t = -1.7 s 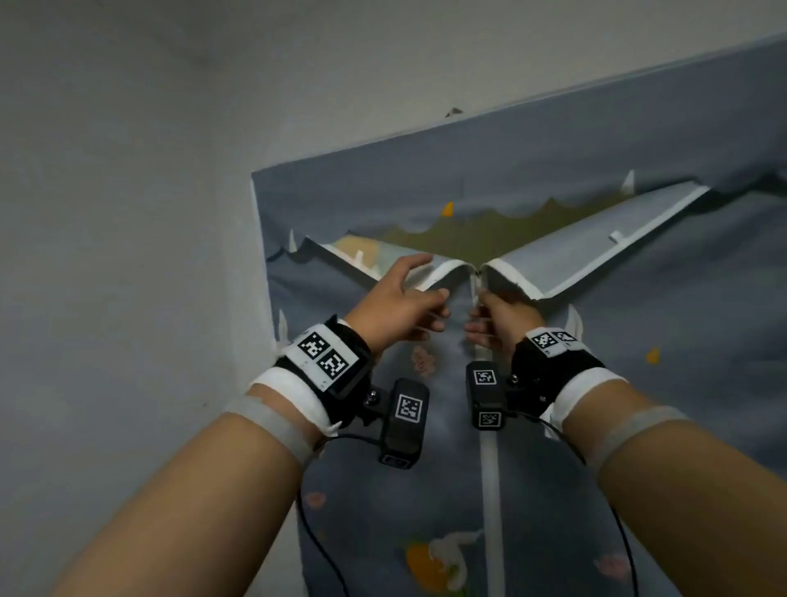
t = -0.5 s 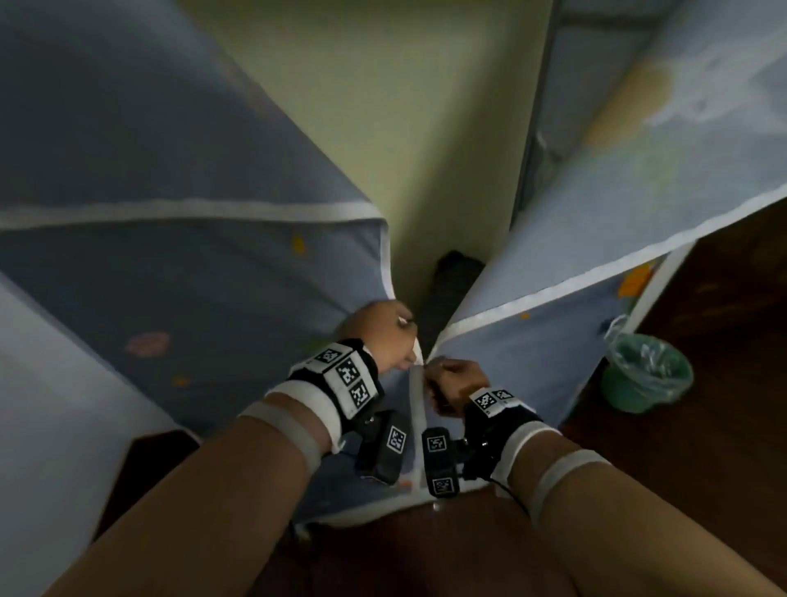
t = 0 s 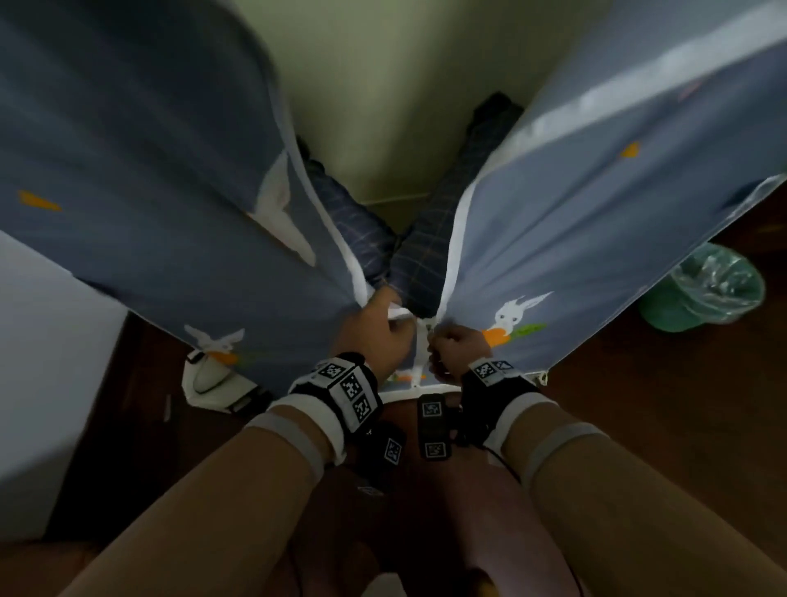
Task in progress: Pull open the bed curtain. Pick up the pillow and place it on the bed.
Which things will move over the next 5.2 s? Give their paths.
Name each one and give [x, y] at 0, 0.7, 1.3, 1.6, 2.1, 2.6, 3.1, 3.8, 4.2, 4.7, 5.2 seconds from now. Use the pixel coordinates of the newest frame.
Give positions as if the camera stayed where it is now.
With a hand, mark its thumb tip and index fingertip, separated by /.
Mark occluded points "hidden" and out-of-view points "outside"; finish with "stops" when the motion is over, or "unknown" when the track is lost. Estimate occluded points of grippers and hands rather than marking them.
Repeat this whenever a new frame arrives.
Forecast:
blue plaid pillow: [449, 203] [449, 203] [449, 203] [449, 203] [449, 203] [497, 253] [485, 217] outside hidden hidden hidden
blue rabbit-print curtain flap: [172, 197] [249, 310] [144, 247] stops
blue rabbit-print curtain flap: [603, 197] [527, 302] [757, 131] outside [541, 367] stops
left hand: [411, 320]/[405, 314] [369, 338]/[361, 328] [436, 261]/[442, 253] [478, 170]/[494, 171] [452, 244]/[424, 236] [448, 261]/[418, 240] [447, 186]/[437, 183] unknown
right hand: [430, 341]/[430, 354] [422, 399]/[427, 400] [500, 309]/[485, 297] [619, 216]/[648, 185] [549, 302]/[577, 293] [491, 283]/[516, 306] [518, 217]/[543, 252] [381, 203]/[379, 194] unknown

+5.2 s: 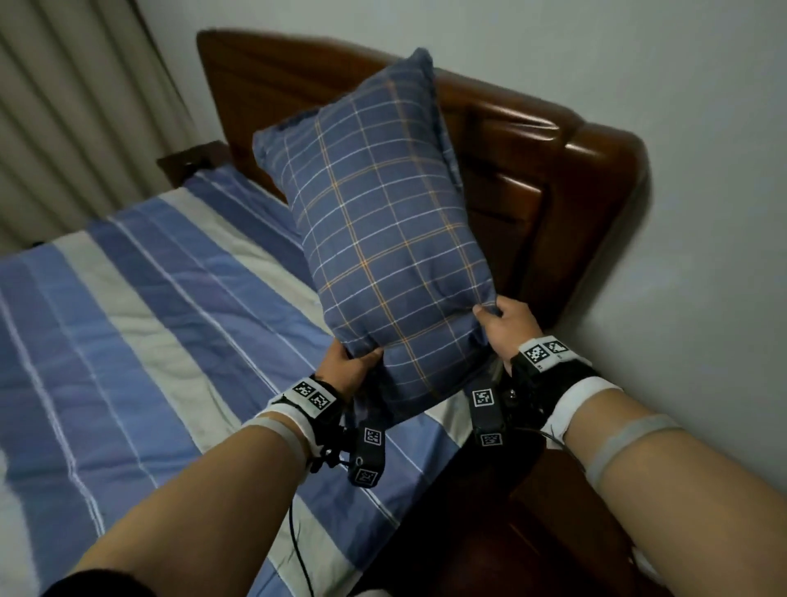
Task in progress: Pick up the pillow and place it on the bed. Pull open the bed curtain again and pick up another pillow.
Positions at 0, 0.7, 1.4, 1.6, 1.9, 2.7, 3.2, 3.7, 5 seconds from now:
blue plaid pillow: [381, 234] [391, 292] [250, 336] stops
left hand: [389, 347]/[372, 332] [403, 325]/[402, 334] [657, 359]/[666, 356] outside unknown
right hand: [471, 304]/[476, 322] [449, 283]/[446, 281] [722, 386]/[698, 372] outside unknown

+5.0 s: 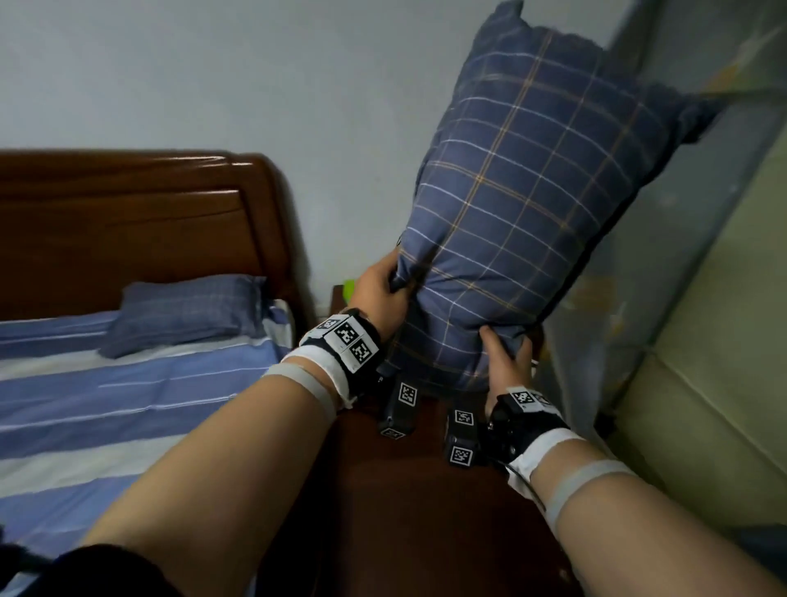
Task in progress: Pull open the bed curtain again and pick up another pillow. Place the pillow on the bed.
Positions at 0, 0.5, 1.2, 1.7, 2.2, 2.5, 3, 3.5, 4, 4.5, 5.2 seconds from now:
blue plaid pillow: [529, 203] [18, 212] hidden hidden hidden hidden hidden hidden hidden hidden hidden
left hand: [412, 284]/[422, 262] outside unknown
right hand: [481, 326]/[507, 326] [108, 346]/[190, 306] unknown

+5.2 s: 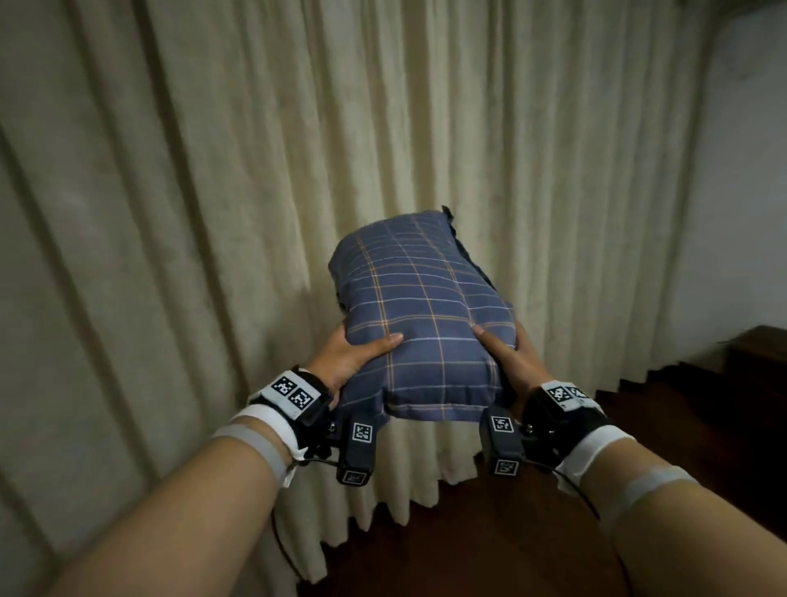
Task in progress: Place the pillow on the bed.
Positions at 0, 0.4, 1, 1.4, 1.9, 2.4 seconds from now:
blue plaid pillow: [421, 314] [535, 290] [705, 275] outside outside outside
left hand: [404, 340]/[382, 319] [506, 274]/[498, 264] [678, 258]/[676, 249] outside outside outside
right hand: [471, 329]/[485, 313] [574, 292]/[595, 280] [738, 276]/outside outside outside outside

